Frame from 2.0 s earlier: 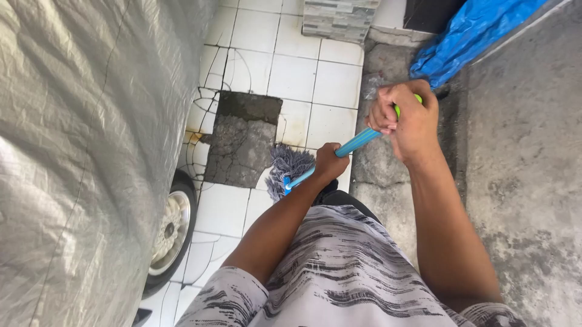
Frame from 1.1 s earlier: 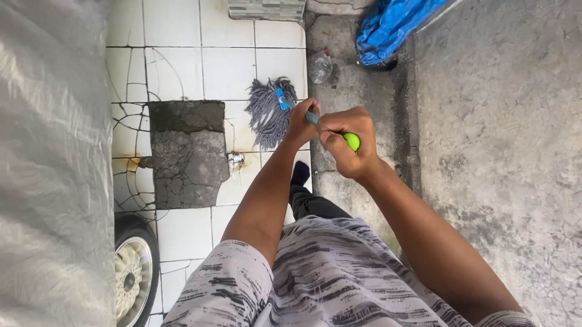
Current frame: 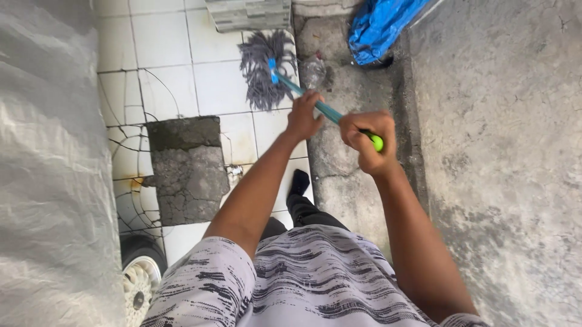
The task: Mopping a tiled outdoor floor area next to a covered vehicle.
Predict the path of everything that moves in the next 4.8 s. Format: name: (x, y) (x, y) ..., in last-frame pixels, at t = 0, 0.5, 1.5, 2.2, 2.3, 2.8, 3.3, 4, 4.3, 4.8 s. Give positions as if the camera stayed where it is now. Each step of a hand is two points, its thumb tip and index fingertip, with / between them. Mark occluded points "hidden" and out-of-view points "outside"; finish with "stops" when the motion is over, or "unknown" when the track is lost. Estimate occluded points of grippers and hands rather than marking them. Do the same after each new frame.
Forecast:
blue-handled mop with gray string head: (297, 89) (279, 234) outside outside outside outside outside outside outside outside
left hand: (322, 117)/(322, 101) (319, 231)/(313, 216) outside outside outside outside (270, 296)/(263, 300) (289, 277)/(277, 280) outside/(247, 323) outside
right hand: (352, 136)/(359, 144) outside outside outside outside outside outside outside outside outside

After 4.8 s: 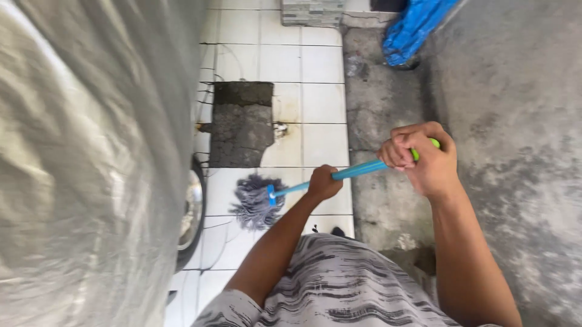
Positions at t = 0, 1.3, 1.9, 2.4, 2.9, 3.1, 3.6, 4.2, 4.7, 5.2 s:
blue-handled mop with gray string head: (304, 186) (378, 89) (378, 18) (392, 34) (419, 113) (425, 158) (392, 207) (281, 218) (261, 223) (368, 216)
left hand: (339, 180)/(335, 182) (383, 117)/(393, 112) (381, 66)/(387, 57) (400, 81)/(402, 76) (416, 151)/(419, 147) (425, 189)/(428, 186) (413, 224)/(409, 227) (316, 228)/(314, 224) (294, 220)/(292, 220) (387, 219)/(389, 214)
right hand: (403, 142)/(416, 160) (452, 101)/(456, 107) (438, 3)/(439, 15) (472, 12)/(470, 27) (512, 118)/(516, 137) (543, 166)/(552, 190) (562, 230)/(561, 251) (385, 249)/(388, 263) (339, 226)/(351, 239) (469, 219)/(467, 219)

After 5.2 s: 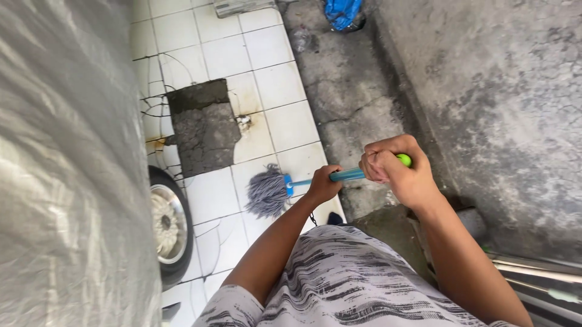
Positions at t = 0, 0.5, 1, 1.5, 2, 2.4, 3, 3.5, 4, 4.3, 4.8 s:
blue-handled mop with gray string head: (307, 183) (351, 163) (260, 197) (193, 254) (172, 288) (201, 292) (280, 262) (324, 245) (252, 316) outside outside
left hand: (340, 180)/(341, 175) (381, 167)/(380, 170) (293, 185)/(293, 184) (238, 226)/(238, 225) (219, 243)/(219, 242) (240, 247)/(240, 245) (304, 226)/(304, 223) (354, 213)/(349, 205) (288, 263)/(285, 258) (256, 307)/(256, 305) (303, 276)/(305, 268)
right hand: (375, 156)/(373, 157) (458, 126)/(452, 129) (327, 160)/(337, 169) (224, 241)/(236, 237) (178, 270)/(191, 264) (229, 264)/(243, 262) (345, 245)/(338, 252) (411, 220)/(400, 221) (306, 281)/(321, 287) outside outside

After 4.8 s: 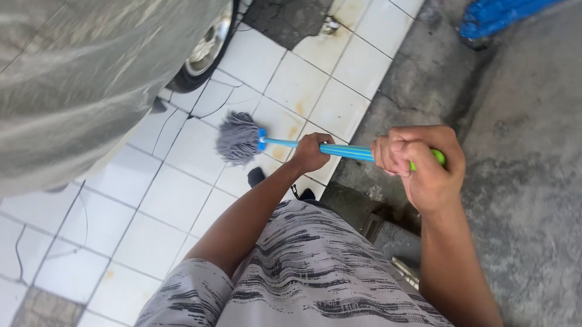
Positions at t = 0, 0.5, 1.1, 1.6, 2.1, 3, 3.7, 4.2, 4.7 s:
blue-handled mop with gray string head: (293, 144) (381, 178) (331, 176) (245, 153) (226, 151) (418, 155) (361, 168) (241, 194) (273, 208)
left hand: (324, 151)/(330, 147) (390, 192)/(392, 186) (354, 182)/(353, 177) (280, 157)/(279, 154) (260, 154)/(262, 153) (415, 169)/(417, 166) (374, 178)/(375, 172) (270, 182)/(272, 179) (302, 191)/(308, 189)
right hand: (403, 145)/(387, 139) (499, 223)/(501, 242) (492, 199)/(481, 217) (347, 178)/(349, 186) (310, 165)/(318, 178) (562, 200)/(560, 194) (522, 217)/(511, 231) (332, 220)/(337, 234) (358, 259)/(367, 275)

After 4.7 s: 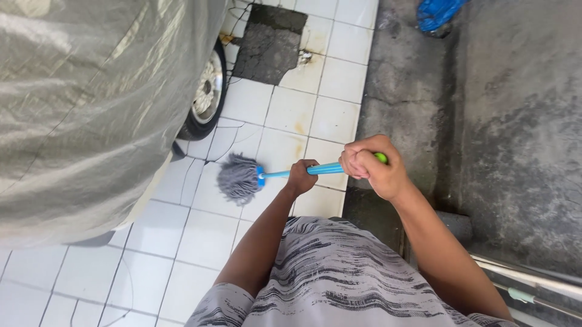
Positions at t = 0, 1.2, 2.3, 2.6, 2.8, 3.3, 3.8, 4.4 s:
blue-handled mop with gray string head: (286, 174) (398, 179) (206, 218) (192, 226) (216, 226) (323, 220) (310, 232) (161, 219)
left hand: (314, 171)/(318, 168) (409, 201)/(408, 199) (246, 214)/(245, 210) (236, 216)/(238, 215) (257, 217)/(259, 216) (349, 225)/(355, 219) (351, 229)/(349, 220) (212, 213)/(215, 210)
right hand: (356, 159)/(367, 170) (529, 191)/(528, 203) (269, 223)/(278, 232) (249, 234)/(258, 243) (279, 230)/(284, 243) (395, 264)/(404, 276) (416, 257)/(420, 277) (198, 241)/(207, 244)

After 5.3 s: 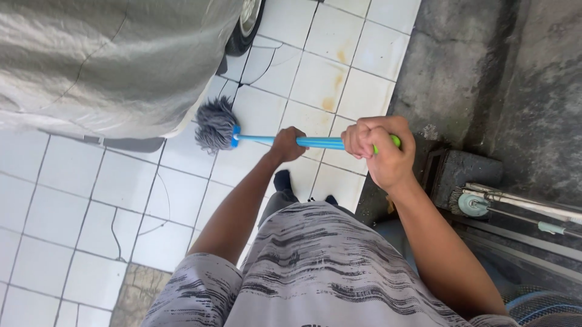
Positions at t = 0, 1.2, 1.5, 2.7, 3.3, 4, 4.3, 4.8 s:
blue-handled mop with gray string head: (269, 139) (339, 136) (275, 99) (318, 168) (388, 215) (261, 155) (244, 147) (298, 162)
left hand: (305, 146)/(304, 143) (359, 147)/(361, 140) (300, 115)/(304, 112) (346, 164)/(345, 162) (409, 212)/(408, 203) (292, 160)/(295, 157) (276, 159)/(278, 158) (316, 176)/(323, 176)
right hand: (367, 137)/(376, 153) (469, 163)/(459, 172) (362, 118)/(365, 126) (435, 192)/(438, 211) (514, 275)/(510, 286) (342, 198)/(348, 205) (315, 199)/(321, 205) (373, 238)/(380, 246)

